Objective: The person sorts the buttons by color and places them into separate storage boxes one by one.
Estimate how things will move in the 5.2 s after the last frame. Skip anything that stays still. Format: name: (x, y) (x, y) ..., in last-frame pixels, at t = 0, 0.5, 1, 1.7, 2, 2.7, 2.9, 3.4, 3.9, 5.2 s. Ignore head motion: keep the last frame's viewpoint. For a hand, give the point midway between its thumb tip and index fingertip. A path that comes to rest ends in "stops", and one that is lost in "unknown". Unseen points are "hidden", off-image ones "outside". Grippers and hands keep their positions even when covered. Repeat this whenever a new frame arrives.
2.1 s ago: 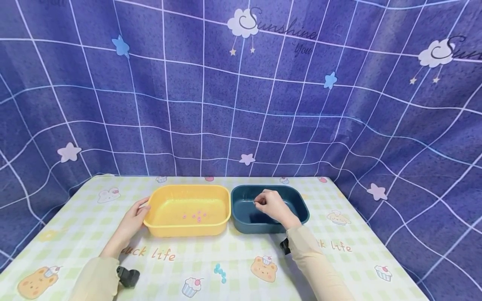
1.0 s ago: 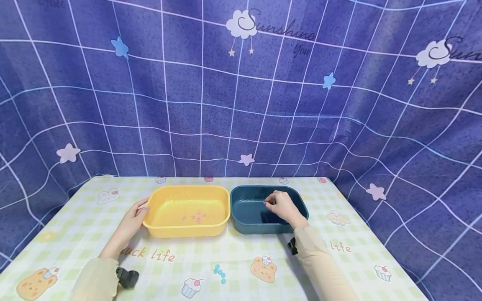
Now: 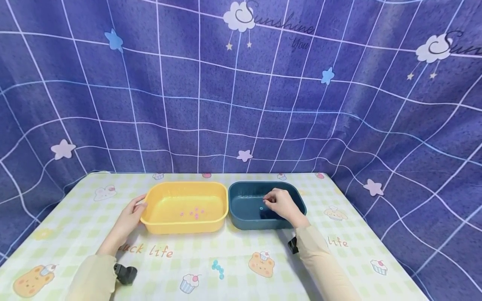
right hand: (258, 201) (250, 200) (235, 207) (220, 219) (216, 225) (208, 237) (206, 240) (207, 246) (207, 251) (211, 259)

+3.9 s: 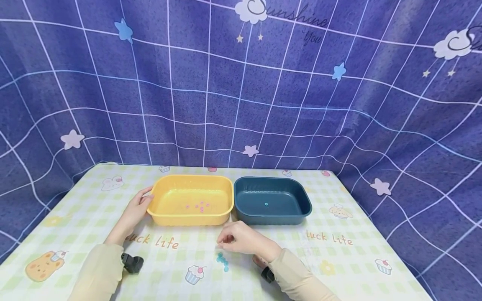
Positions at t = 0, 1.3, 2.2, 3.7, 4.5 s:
small turquoise button: (221, 255) (221, 255) (221, 255) (221, 232) (230, 210)
right hand: (213, 245) (217, 253) (215, 255) (216, 233) (224, 212)

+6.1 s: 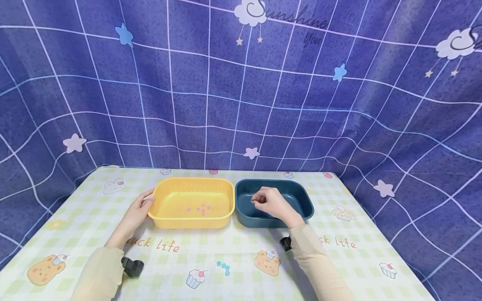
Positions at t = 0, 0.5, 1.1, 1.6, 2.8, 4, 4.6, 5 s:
small turquoise button: (252, 201) (258, 201) (262, 201) (262, 201) hidden (258, 210) stops
right hand: (248, 202) (253, 202) (256, 202) (257, 202) (236, 210) (222, 230) (217, 246) (215, 250)

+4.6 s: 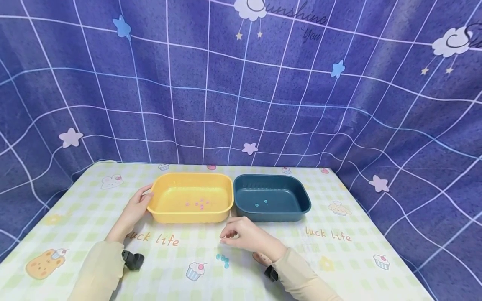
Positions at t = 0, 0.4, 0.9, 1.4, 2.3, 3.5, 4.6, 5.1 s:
right hand: (216, 240) (214, 244) (216, 249) (217, 255) stops

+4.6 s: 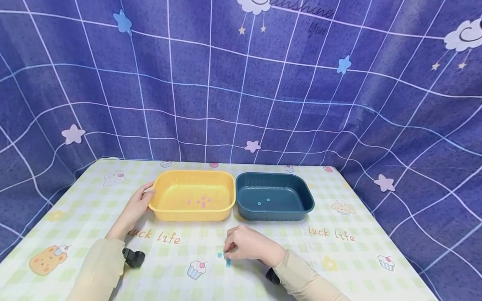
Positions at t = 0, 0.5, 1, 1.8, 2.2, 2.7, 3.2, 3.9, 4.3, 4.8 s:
small turquoise button: (224, 257) (224, 256) (224, 257) (223, 250) (226, 234) (228, 220) (233, 209) (242, 200) (247, 196) (257, 193)
right hand: (220, 256) (220, 255) (219, 257) (218, 248) (221, 233) (223, 220) (228, 209) (237, 201) (243, 197) (252, 194)

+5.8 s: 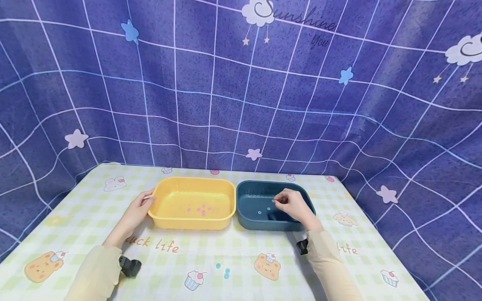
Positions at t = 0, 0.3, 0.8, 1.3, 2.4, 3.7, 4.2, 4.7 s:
small turquoise button: (273, 201) (277, 202) (275, 212) stops
right hand: (269, 202) (272, 203) (275, 203) (274, 204) (251, 214) (222, 243) (218, 250) (219, 257)

